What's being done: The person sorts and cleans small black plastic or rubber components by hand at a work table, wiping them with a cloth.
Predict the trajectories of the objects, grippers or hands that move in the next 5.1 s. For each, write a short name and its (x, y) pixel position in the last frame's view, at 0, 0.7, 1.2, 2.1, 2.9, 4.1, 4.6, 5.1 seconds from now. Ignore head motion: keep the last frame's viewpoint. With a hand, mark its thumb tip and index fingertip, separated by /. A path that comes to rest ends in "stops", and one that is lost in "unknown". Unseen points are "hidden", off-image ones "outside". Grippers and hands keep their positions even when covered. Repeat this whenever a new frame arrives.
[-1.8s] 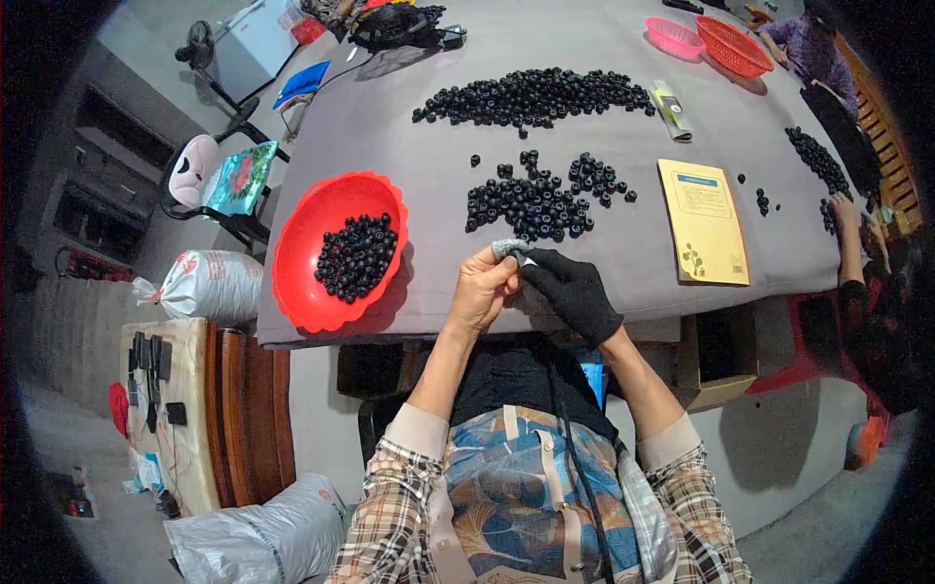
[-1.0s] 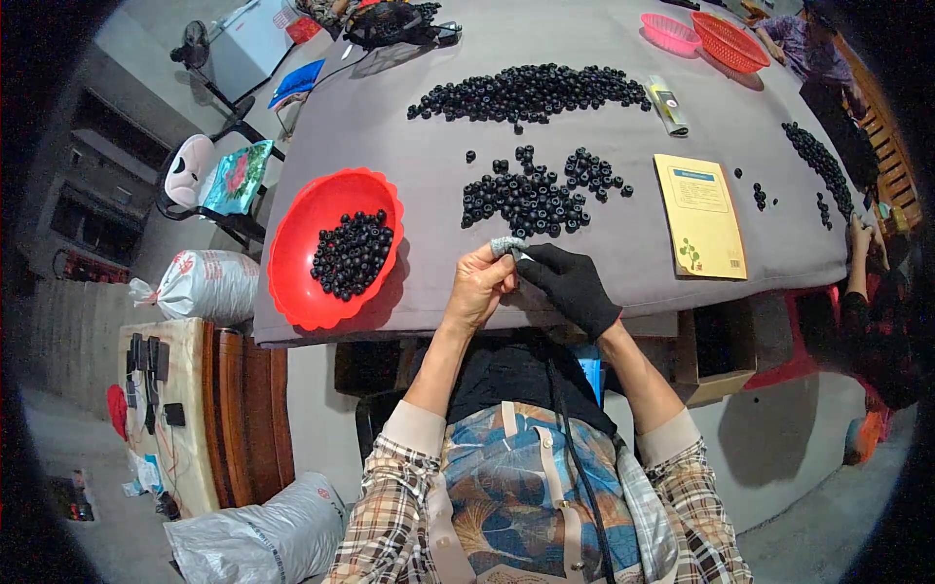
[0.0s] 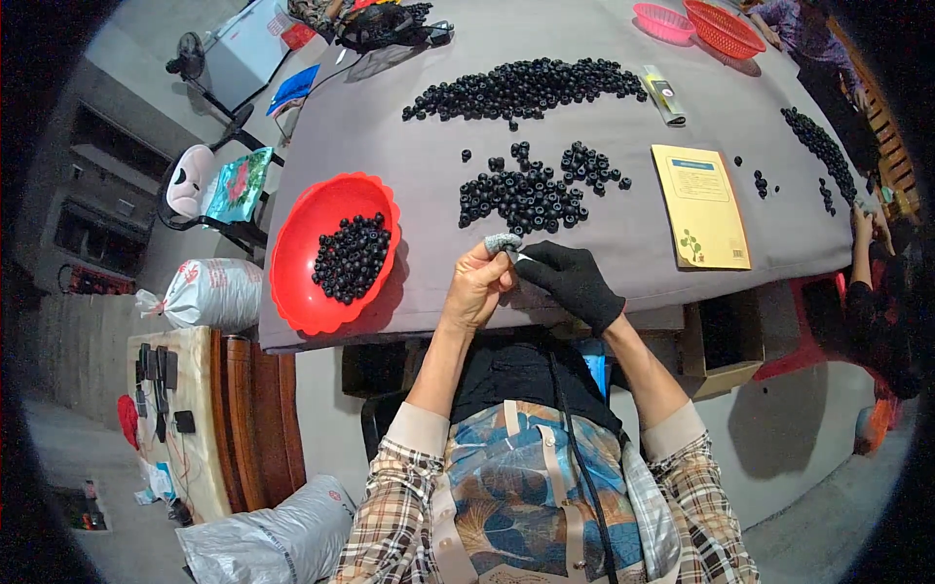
small silver blade tool: (523, 257) (522, 256) (531, 235) (538, 248) (553, 238) (531, 242) (533, 248) (529, 254)
right hand: (526, 273)/(522, 258) (525, 268)/(521, 257) (535, 253)/(531, 243) (529, 255)/(529, 242) (541, 243)/(542, 231) (531, 256)/(526, 243) (532, 259)/(528, 243) (527, 269)/(524, 247)

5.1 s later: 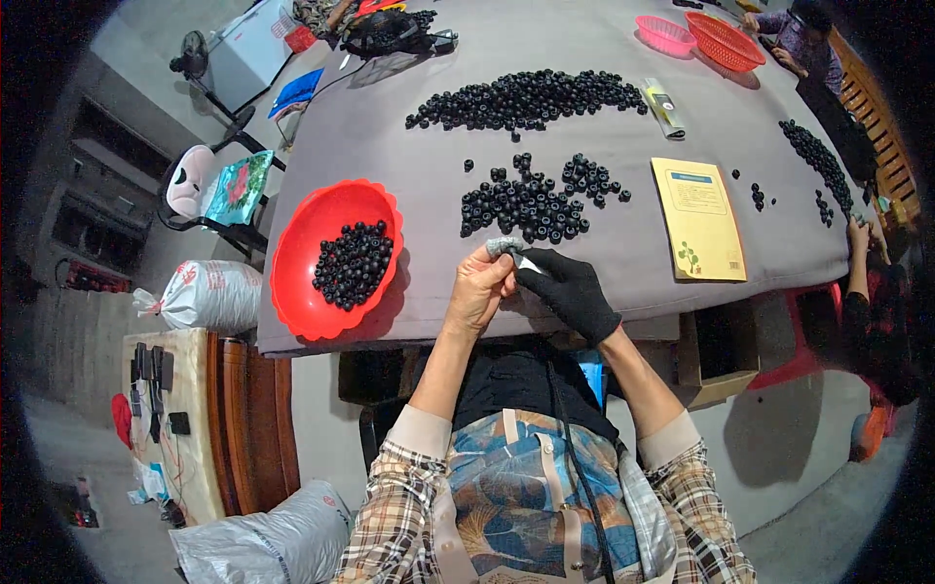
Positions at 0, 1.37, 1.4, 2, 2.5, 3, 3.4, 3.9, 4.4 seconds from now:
small silver blade tool: (529, 264) (525, 261) (525, 261) (526, 265) (525, 262) (523, 261) (523, 259) (520, 253) (540, 247)
left hand: (510, 255)/(514, 247) (511, 257)/(520, 252) (512, 257)/(520, 252) (506, 254)/(515, 247) (505, 256)/(514, 248) (507, 256)/(514, 247) (508, 259)/(516, 249) (510, 258)/(518, 253) (521, 263)/(529, 262)
right hand: (527, 279)/(524, 257) (526, 273)/(522, 259) (526, 272)/(522, 259) (525, 282)/(521, 266) (527, 281)/(521, 266) (526, 279)/(522, 265) (523, 279)/(519, 264) (527, 271)/(524, 260) (530, 257)/(528, 248)

